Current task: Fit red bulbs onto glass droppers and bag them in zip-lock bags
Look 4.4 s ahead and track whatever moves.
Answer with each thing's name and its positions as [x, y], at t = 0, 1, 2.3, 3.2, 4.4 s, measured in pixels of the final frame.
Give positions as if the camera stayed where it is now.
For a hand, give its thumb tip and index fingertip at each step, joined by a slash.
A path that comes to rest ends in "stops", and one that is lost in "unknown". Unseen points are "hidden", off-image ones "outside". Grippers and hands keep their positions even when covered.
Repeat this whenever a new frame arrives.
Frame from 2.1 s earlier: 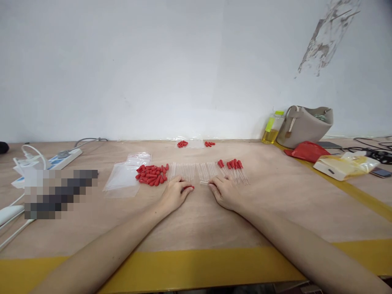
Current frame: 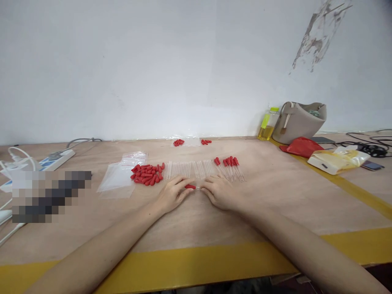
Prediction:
red rubber bulb: [190, 187] hidden [221, 161] stops
glass dropper tube: [198, 188] hidden [227, 170] stops
red rubber bulb: hidden hidden hidden [187, 183] [188, 192]
glass dropper tube: hidden hidden [208, 173] [196, 182] [196, 191]
left hand: [191, 189]/[195, 181] [185, 186]/[186, 181] unknown
right hand: [203, 188]/[202, 190] [217, 167]/[219, 168] [216, 176]/[212, 177] [204, 185]/[200, 185] [200, 191]/[200, 195]

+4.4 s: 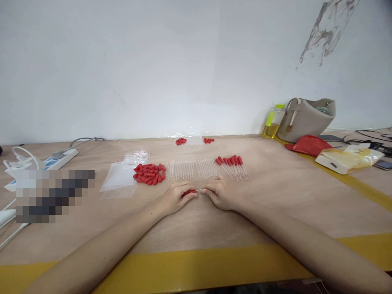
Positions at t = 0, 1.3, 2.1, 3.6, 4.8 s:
red rubber bulb: [191, 192] [232, 164] hidden hidden hidden
glass dropper tube: [200, 190] [236, 171] hidden hidden hidden
red rubber bulb: hidden hidden [153, 180] [191, 187] [193, 192]
glass dropper tube: hidden hidden [214, 168] [208, 180] [202, 191]
left hand: [196, 194]/[197, 195] [187, 188]/[190, 188] [162, 183]/[153, 182] [193, 188]/[195, 183] [197, 193]/[199, 197]
right hand: [204, 190]/[203, 195] [230, 166]/[230, 166] [216, 165]/[217, 167] [215, 184]/[211, 183] [207, 190]/[207, 194]

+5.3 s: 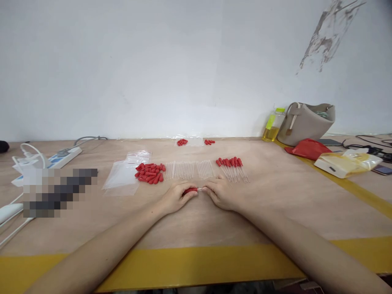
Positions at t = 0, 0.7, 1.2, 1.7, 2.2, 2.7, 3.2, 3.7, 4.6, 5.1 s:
red rubber bulb: [192, 190] [236, 159] [237, 160] hidden hidden hidden hidden hidden hidden hidden
glass dropper tube: [200, 189] [238, 169] hidden hidden hidden hidden hidden hidden hidden hidden
red rubber bulb: hidden hidden hidden hidden [160, 178] [159, 172] [190, 188] [192, 184] [193, 194] [193, 190]
glass dropper tube: hidden hidden hidden [211, 168] [215, 159] [220, 169] [209, 180] [202, 184] [202, 193] [201, 191]
left hand: [196, 193]/[198, 190] [189, 190]/[190, 188] [188, 190]/[191, 188] [185, 187]/[187, 187] [162, 179]/[163, 179] [164, 172]/[165, 172] [193, 192]/[190, 188] [193, 187]/[197, 186] [198, 196]/[198, 200] [196, 194]/[198, 189]
right hand: [205, 189]/[204, 193] [234, 167]/[230, 164] [228, 168]/[226, 168] [214, 169]/[214, 166] [219, 165]/[218, 163] [225, 175]/[220, 176] [217, 183]/[213, 184] [209, 188]/[205, 189] [208, 193]/[205, 196] [207, 192]/[207, 195]

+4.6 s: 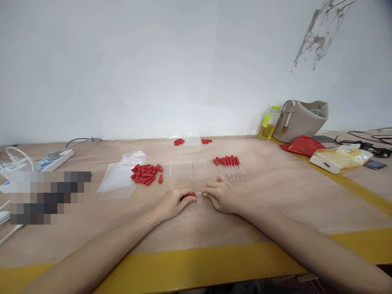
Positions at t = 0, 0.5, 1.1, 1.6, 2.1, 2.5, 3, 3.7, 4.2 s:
red rubber bulb: [190, 194] [191, 191] [223, 163] [221, 163] hidden hidden hidden hidden hidden
red rubber bulb: [160, 179] [160, 179] [159, 179] [159, 177] [183, 190] [184, 188] [187, 185] [187, 184] [189, 191]
glass dropper tube: hidden hidden hidden hidden [206, 170] [206, 159] [197, 183] [197, 183] [198, 190]
left hand: [196, 197]/[196, 201] [194, 195]/[195, 189] [163, 181]/[158, 180] [159, 180]/[159, 178] [181, 191]/[187, 188] [186, 188]/[188, 189] [187, 187]/[191, 184] [186, 186]/[190, 186] [191, 193]/[193, 194]
right hand: [206, 193]/[203, 196] [205, 192]/[205, 195] [221, 165]/[224, 167] [217, 165]/[223, 169] [207, 169]/[207, 165] [209, 165]/[208, 164] [206, 187]/[201, 187] [204, 188]/[199, 188] [205, 190]/[202, 194]

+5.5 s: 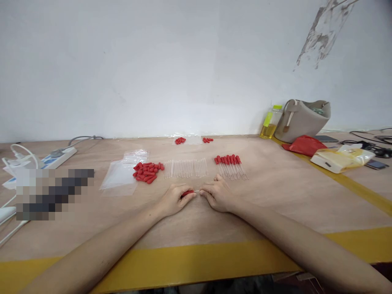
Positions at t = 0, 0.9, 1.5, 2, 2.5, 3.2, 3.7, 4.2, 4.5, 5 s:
red rubber bulb: [189, 193] [229, 159] hidden hidden hidden hidden hidden hidden hidden hidden
pile of red rubber bulbs: [148, 171] [148, 171] [152, 169] [152, 169] [163, 164] [160, 170] stops
red rubber bulb: hidden hidden hidden hidden hidden [171, 157] [178, 152] [173, 144] hidden hidden
red rubber bulb: hidden hidden hidden hidden hidden hidden [158, 200] [158, 200] [192, 189] [157, 164]
left hand: [196, 194]/[195, 197] [185, 188]/[186, 190] [159, 165]/[157, 167] [159, 171]/[157, 164] [171, 168]/[169, 161] [163, 161]/[162, 160] [177, 154]/[180, 154] [175, 146]/[177, 142] [190, 190]/[195, 193] [158, 164]/[161, 164]
right hand: [202, 192]/[204, 197] [224, 163]/[226, 160] [211, 164]/[210, 164] unknown

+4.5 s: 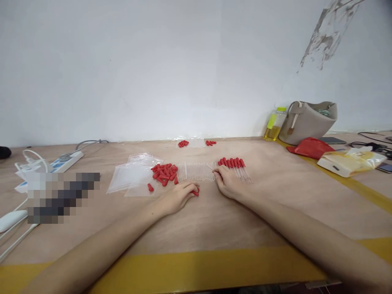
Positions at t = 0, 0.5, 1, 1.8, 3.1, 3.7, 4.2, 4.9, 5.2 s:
red rubber bulb: [195, 193] [161, 167] [184, 179] [193, 189] [211, 163] [233, 161] hidden hidden hidden
glass dropper tube: [215, 172] [216, 174] [212, 175] [202, 189] [220, 172] hidden hidden hidden hidden
red rubber bulb: [151, 188] [151, 188] [151, 188] [151, 188] hidden [149, 189] [149, 189] [188, 188] [186, 187]
glass dropper tube: hidden hidden hidden hidden hidden hidden [213, 172] [216, 170] [206, 186]
left hand: [194, 195]/[199, 197] [162, 168]/[165, 168] [186, 181]/[189, 178] [195, 190]/[196, 194] [178, 189]/[177, 186] [151, 193]/[158, 191] [148, 192]/[151, 189] [194, 191]/[194, 182] [193, 188]/[194, 182]
right hand: [216, 174]/[213, 175] [219, 177]/[215, 176] [218, 179]/[214, 179] [210, 189]/[205, 190] [223, 175]/[222, 180] [227, 165]/[230, 167] [216, 170]/[217, 167] [221, 176]/[216, 171] [214, 189]/[210, 189]

